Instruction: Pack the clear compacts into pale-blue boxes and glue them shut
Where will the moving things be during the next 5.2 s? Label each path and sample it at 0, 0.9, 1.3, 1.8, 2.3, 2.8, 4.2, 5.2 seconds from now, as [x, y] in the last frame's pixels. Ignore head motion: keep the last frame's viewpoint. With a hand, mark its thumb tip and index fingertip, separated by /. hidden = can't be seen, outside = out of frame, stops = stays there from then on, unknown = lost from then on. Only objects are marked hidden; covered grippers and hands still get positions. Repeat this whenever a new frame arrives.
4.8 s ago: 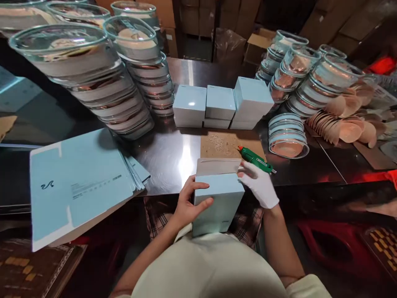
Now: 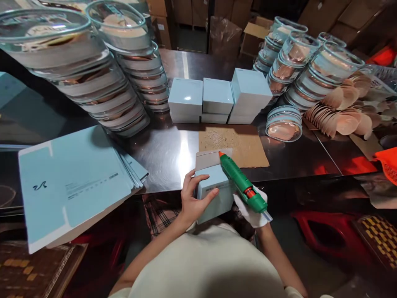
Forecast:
green hot glue gun: [241, 181] [252, 154] [252, 154] [252, 154] [252, 154] [252, 154] [252, 154] [268, 158]
pale-blue box: [214, 190] [215, 203] [210, 201] [217, 145] [221, 85] stops
pale-blue box: [73, 184] [73, 184] [73, 184] [73, 184] [73, 184] [124, 152] [213, 186] [208, 191]
left hand: [214, 188]/[207, 178] [204, 186]/[190, 170] [207, 187]/[198, 182] [160, 169]/[162, 151] [109, 185]/[67, 170] [114, 186]/[79, 167] [204, 198]/[198, 176] [200, 191]/[196, 182]
right hand: [232, 195]/[236, 196] [241, 179]/[222, 168] [224, 186]/[218, 178] [228, 162]/[227, 154] [228, 110]/[230, 83] [224, 171]/[222, 156] [231, 189]/[233, 168] [263, 167]/[266, 171]

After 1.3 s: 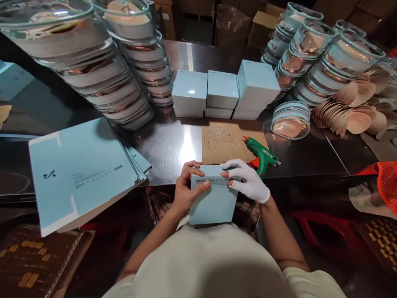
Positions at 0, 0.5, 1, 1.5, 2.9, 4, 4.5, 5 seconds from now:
green hot glue gun: [261, 154] [261, 154] [261, 154] [261, 154] [261, 154] [273, 154] hidden hidden
pale-blue box: [213, 195] [221, 139] [227, 76] stops
pale-blue box: [81, 172] [81, 172] [81, 172] [128, 144] [215, 181] [211, 186] [220, 190] [220, 187]
left hand: [210, 181]/[201, 176] [163, 161]/[165, 144] [113, 176]/[74, 160] [119, 177]/[85, 157] [207, 192]/[201, 170] [202, 184]/[199, 176] [221, 181]/[218, 173] [218, 182]/[215, 174]
right hand: [227, 181]/[221, 173] [231, 157]/[230, 149] [233, 103]/[236, 74] [228, 166]/[226, 150] [234, 184]/[237, 163] [267, 163]/[270, 167] unknown

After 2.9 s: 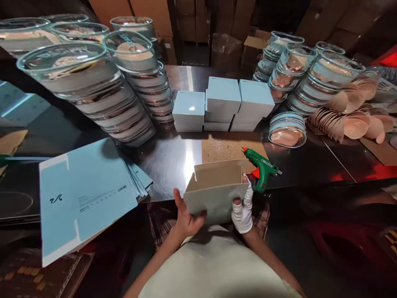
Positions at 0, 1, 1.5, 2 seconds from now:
green hot glue gun: [261, 165] [270, 165] hidden hidden
pale-blue box: [215, 195] [211, 201] [220, 204] [220, 201]
left hand: [207, 208]/[200, 185] [202, 200]/[198, 191] [221, 196]/[217, 187] [217, 196]/[214, 188]
right hand: [233, 198]/[236, 176] [266, 174]/[270, 178] unknown

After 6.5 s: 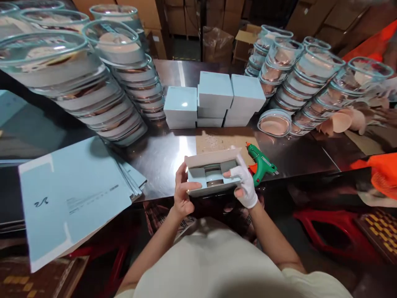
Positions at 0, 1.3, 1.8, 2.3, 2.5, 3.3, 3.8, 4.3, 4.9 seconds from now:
green hot glue gun: [261, 163] hidden [236, 186] [259, 156] [254, 159] stops
pale-blue box: [212, 175] [215, 196] [212, 197] [210, 198] [208, 200] [209, 201] [204, 198] [191, 186] [177, 71]
left hand: [192, 203]/[197, 186] [212, 188]/[207, 181] [211, 190]/[207, 182] [199, 190]/[195, 183] [196, 191]/[193, 184] [196, 185]/[195, 183] [194, 184]/[196, 175] [165, 163]/[169, 164] [144, 89]/[145, 93]

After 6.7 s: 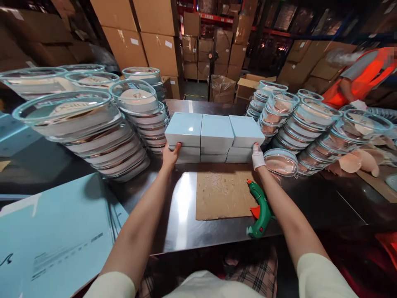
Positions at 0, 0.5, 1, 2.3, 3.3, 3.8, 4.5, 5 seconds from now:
green hot glue gun: [261, 207] [261, 207] [261, 207] [261, 207] [261, 207] [261, 207] [261, 207] [277, 215]
pale-blue box: [50, 244] [50, 244] [50, 244] [50, 235] [177, 294] [212, 245] [203, 268] [200, 266]
left hand: [180, 141]/[177, 141] [180, 140]/[176, 139] [180, 140]/[176, 139] [18, 241]/outside outside/[180, 261] [191, 293]/[183, 256] [196, 288]/[192, 270] [189, 266]/[187, 252]
right hand: [255, 142]/[251, 143] [256, 140]/[260, 137] [221, 139]/[222, 128] [252, 222]/[252, 200] [212, 291]/[198, 297] [225, 289]/[237, 229] [258, 233]/[260, 226] [269, 224]/[273, 226]

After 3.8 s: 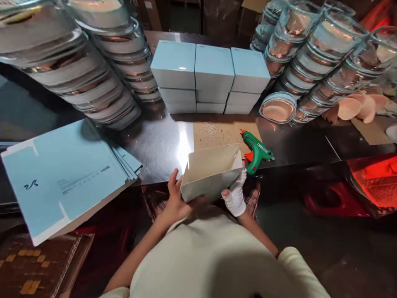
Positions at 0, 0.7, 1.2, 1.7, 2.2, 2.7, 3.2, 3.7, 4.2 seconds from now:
green hot glue gun: [256, 151] [256, 151] [270, 151] [228, 186] [251, 169] [254, 144] [259, 151] stops
pale-blue box: [212, 175] [206, 189] [203, 187] [214, 184] [211, 183] [211, 186] [206, 191] [183, 166] [196, 159]
left hand: [197, 200]/[189, 179] [201, 196]/[197, 187] [194, 183]/[192, 177] [213, 180]/[209, 172] [206, 177]/[202, 170] [201, 180]/[199, 172] [191, 178]/[189, 171] [145, 167]/[143, 164] [190, 172]/[176, 151]
right hand: [222, 194]/[234, 162] [251, 164]/[254, 161] [262, 159]/[265, 161] [222, 194]/[226, 193] [240, 177]/[245, 177] [245, 153]/[247, 154] [221, 186]/[213, 171] [232, 192]/[226, 181] [272, 103]/[275, 97]

